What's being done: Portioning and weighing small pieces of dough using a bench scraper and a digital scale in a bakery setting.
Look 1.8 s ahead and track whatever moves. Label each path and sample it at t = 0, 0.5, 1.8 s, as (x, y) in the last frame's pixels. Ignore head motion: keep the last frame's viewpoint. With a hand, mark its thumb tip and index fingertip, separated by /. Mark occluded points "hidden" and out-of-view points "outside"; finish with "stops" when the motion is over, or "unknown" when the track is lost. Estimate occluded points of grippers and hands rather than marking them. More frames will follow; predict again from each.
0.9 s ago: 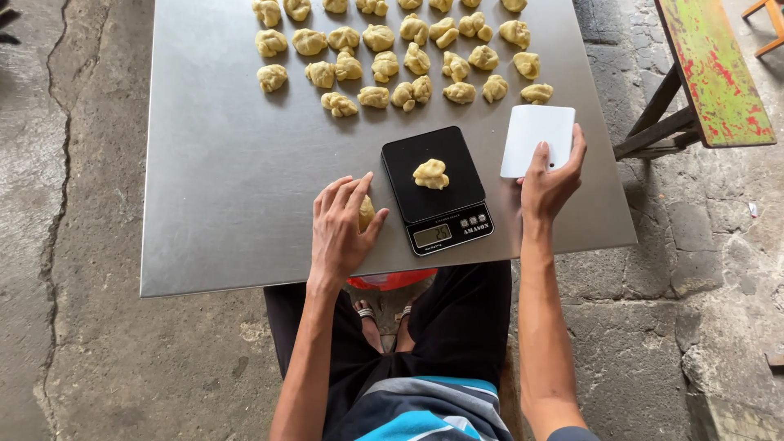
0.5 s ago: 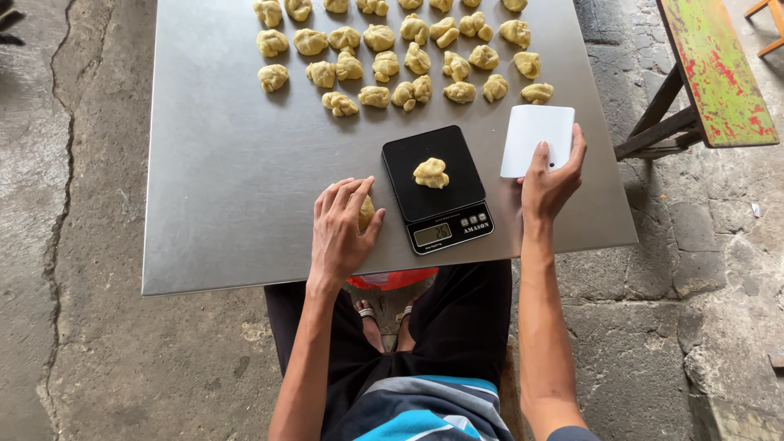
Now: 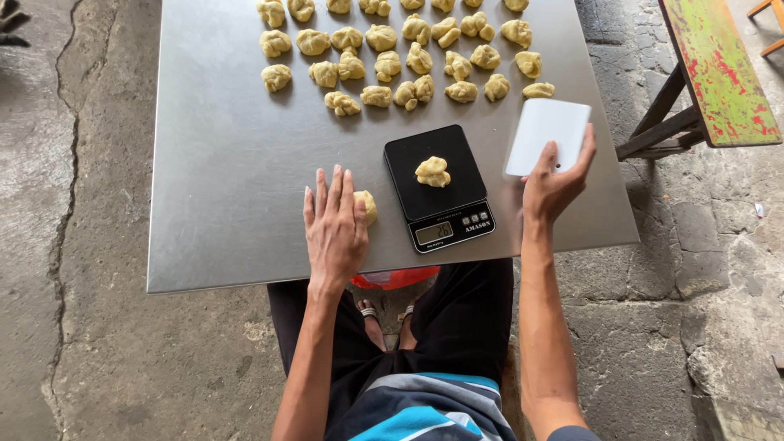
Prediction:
white plastic bench scraper: (548, 137) (387, 208) (442, 210)
right hand: (555, 144)/(588, 125) (394, 226)/(397, 190) (461, 232)/(482, 208)

